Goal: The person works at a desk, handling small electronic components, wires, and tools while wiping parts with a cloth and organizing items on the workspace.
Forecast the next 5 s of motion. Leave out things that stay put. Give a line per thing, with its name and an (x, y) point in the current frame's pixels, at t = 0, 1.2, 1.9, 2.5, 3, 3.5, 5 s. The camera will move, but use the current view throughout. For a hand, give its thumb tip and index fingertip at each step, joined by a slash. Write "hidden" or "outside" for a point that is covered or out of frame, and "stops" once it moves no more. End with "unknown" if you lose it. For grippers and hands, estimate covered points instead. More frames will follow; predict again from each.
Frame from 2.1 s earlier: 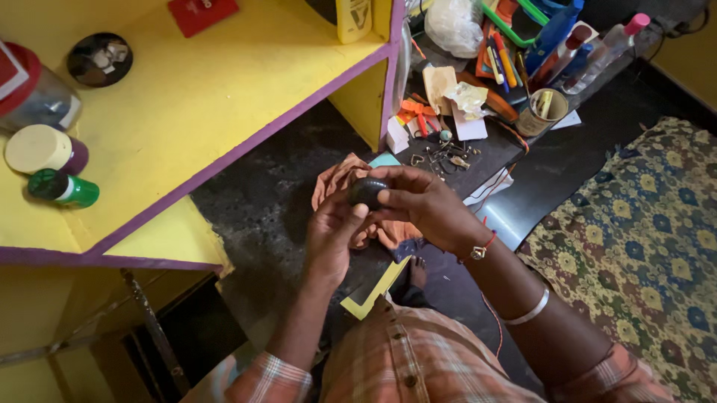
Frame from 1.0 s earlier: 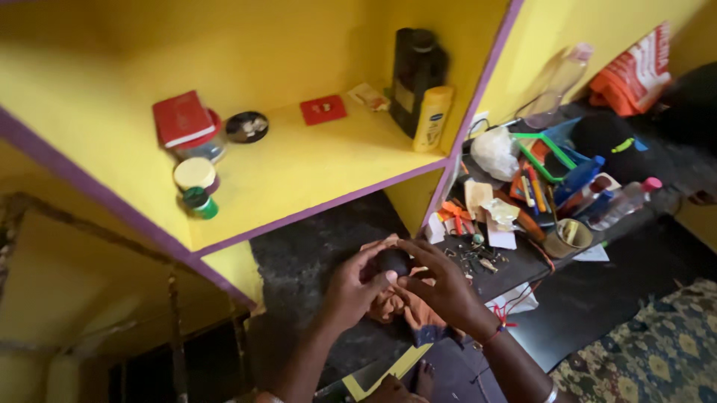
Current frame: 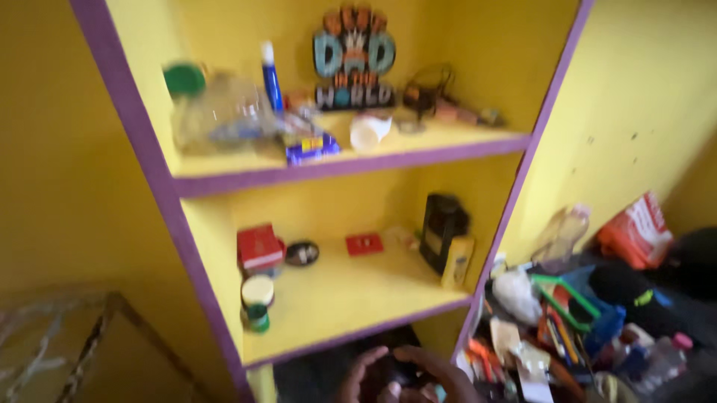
small black rounded case: (394, 372) (446, 142) hidden hidden hidden hidden hidden
folded white paper: (456, 380) (456, 380) (456, 380) (456, 380) (456, 380) (459, 381) (474, 371)
left hand: (395, 379)/(384, 347) (476, 304)/(457, 256) outside/(425, 376) outside outside outside outside
right hand: (403, 392)/(402, 352) (455, 152)/(459, 128) (486, 400)/(479, 391) outside (454, 402)/outside (459, 397)/(461, 401) (474, 395)/(490, 376)

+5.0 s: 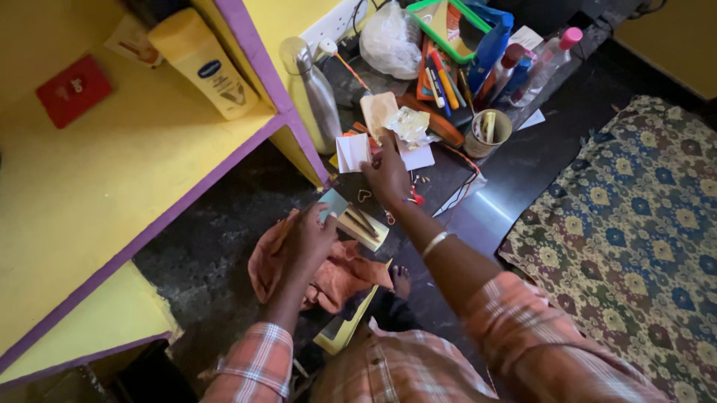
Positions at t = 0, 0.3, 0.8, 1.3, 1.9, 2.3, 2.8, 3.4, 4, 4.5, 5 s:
folded white paper: (353, 152) (347, 175) (336, 195) stops
red clothes peg: (365, 153) (365, 153) (358, 176) (351, 200) (320, 216) (300, 234) (264, 271) (161, 347) (173, 328) (233, 295) (241, 299)
orange clothes peg: (351, 141) (351, 141) (351, 141) (351, 141) (352, 144) (357, 161) (275, 264) (163, 336) (177, 324) (243, 288) (241, 298)
orange clothes peg: (361, 144) (361, 144) (361, 144) (361, 144) (359, 147) (362, 167) (293, 275) (243, 307) (211, 318) (248, 300) (250, 310)
left hand: (332, 216)/(325, 206) (321, 211)/(318, 201) (323, 209)/(322, 199) (341, 194)/(350, 186) (305, 211)/(317, 201) (289, 216)/(301, 208) (291, 252)/(294, 243) (181, 313)/(207, 301) (205, 308)/(200, 266) (255, 275)/(252, 252) (261, 288)/(260, 257)
right hand: (364, 166)/(380, 138) (363, 177)/(365, 166) (366, 158)/(373, 148) (354, 217)/(362, 200) (369, 154)/(365, 141) (372, 170)/(374, 163) (327, 256)/(315, 232) (285, 283)/(279, 264) (257, 285)/(256, 263) (271, 278)/(261, 272) (273, 275)/(268, 263)

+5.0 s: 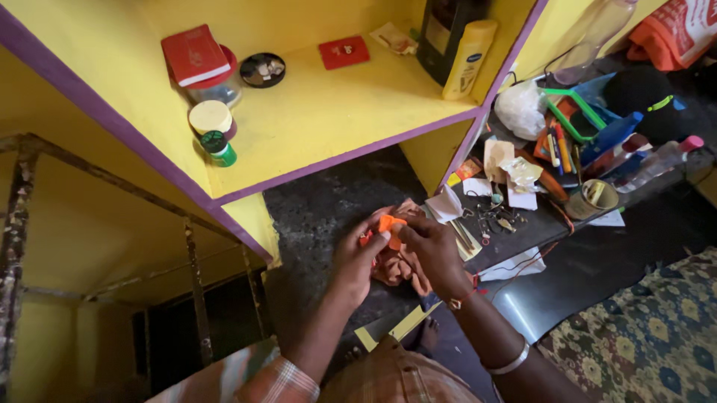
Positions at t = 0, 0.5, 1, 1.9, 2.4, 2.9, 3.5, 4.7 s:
red clothes peg: (365, 238) (351, 277) (332, 275) (295, 218) (273, 179) (259, 171) (255, 175) (285, 208)
orange clothes peg: (388, 224) (366, 272) (354, 268) (336, 222) (293, 179) (268, 171) (266, 175) (307, 212)
orange clothes peg: (395, 232) (368, 285) (355, 276) (337, 228) (299, 172) (277, 168) (277, 173) (318, 212)
left hand: (385, 235)/(386, 216) (363, 280)/(357, 260) (342, 278)/(327, 262) (310, 227)/(284, 212) (273, 193)/(259, 184) (256, 181)/(250, 180) (265, 198)/(250, 186) (446, 327)/(442, 313)
right hand: (399, 228)/(392, 222) (370, 270)/(366, 268) (362, 268)/(359, 258) (338, 229)/(342, 225) (296, 187)/(303, 177) (272, 184)/(285, 174) (275, 185)/(281, 170) (458, 324)/(456, 303)

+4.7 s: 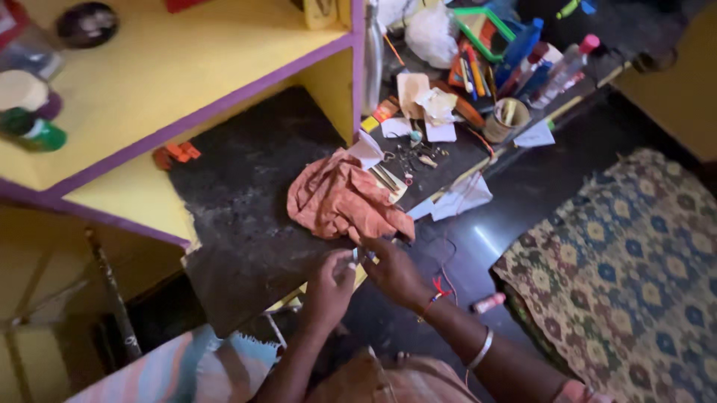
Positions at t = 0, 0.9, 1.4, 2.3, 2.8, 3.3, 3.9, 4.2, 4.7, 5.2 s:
orange cloth: (345, 201) (353, 220) (369, 229) (331, 221) (337, 221) (391, 303) (533, 363) outside outside (460, 365)
pair of short pencils: (383, 178) (383, 178) (393, 190) (343, 214) (296, 245) (357, 289) (452, 359) (460, 325) (450, 327) (358, 292)
left hand: (351, 266)/(348, 252) (358, 213)/(349, 183) (363, 210)/(353, 186) (350, 213)/(358, 217) (293, 243)/(303, 234) (391, 305)/(388, 302) (467, 363)/(473, 355) (476, 360)/(485, 347) (466, 353)/(473, 341) (357, 298)/(360, 278)
right hand: (363, 260)/(361, 239) (366, 250)/(364, 243) (403, 198)/(403, 191) (357, 236)/(358, 231) (344, 243)/(336, 236) (405, 306)/(393, 295) (568, 339)/(544, 327) (522, 390)/(499, 388) (512, 400)/(495, 397) (480, 324)/(454, 319)

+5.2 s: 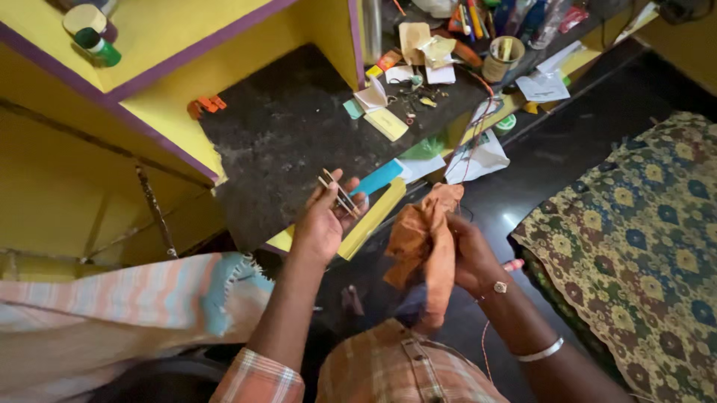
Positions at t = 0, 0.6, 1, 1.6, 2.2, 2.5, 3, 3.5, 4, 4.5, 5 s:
orange cloth: (426, 252) (340, 199) (347, 206) (356, 201) (438, 132) (495, 67) (540, 2) outside outside outside outside
pair of short pencils: (339, 193) (214, 128) hidden hidden hidden hidden hidden hidden hidden (240, 32) (240, 32)
bunch of pens and markers: (472, 21) (472, 21) (472, 21) (472, 21) (472, 21) (472, 21) (474, 14) (450, 21) (442, 15) (444, 8) outside
left hand: (331, 187)/(338, 175) (237, 142)/(234, 142) (209, 130)/(203, 131) (225, 136)/(218, 126) (425, 86)/(431, 93) (478, 8)/(468, 1) outside (465, 4)/(455, 1) outside outside outside
right hand: (443, 213)/(421, 211) (365, 167)/(346, 164) (370, 180)/(352, 178) (385, 178)/(367, 172) (472, 112)/(441, 113) (549, 40)/(504, 38) outside outside outside outside outside

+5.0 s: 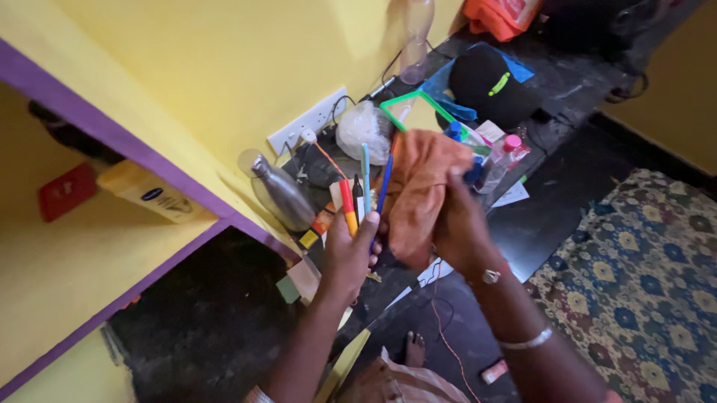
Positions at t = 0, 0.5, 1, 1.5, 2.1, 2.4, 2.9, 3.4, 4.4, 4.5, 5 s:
orange cloth: (421, 193) (394, 215) (400, 210) (395, 242) (394, 281) (412, 175) (393, 213) (379, 266) (382, 269) (383, 267) (354, 319)
bunch of pens and markers: (362, 199) (352, 200) (356, 195) (349, 172) (303, 185) (348, 213) (315, 213) (297, 183) (330, 208) (328, 210) (311, 241)
left hand: (375, 215)/(374, 216) (370, 214)/(362, 208) (372, 217)/(369, 206) (376, 191)/(372, 188) (321, 165)/(330, 163) (378, 217)/(378, 228) (351, 201)/(343, 219) (317, 165)/(310, 181) (317, 192)/(347, 188) (310, 197)/(339, 190) (288, 245)/(325, 240)
right hand: (451, 174)/(416, 179) (383, 209)/(369, 212) (401, 195)/(385, 190) (384, 210)/(379, 228) (396, 253)/(393, 260) (415, 177)/(406, 179) (391, 192)/(388, 204) (380, 250)/(377, 259) (366, 257)/(366, 249) (370, 251)/(365, 243) (333, 284)/(322, 277)

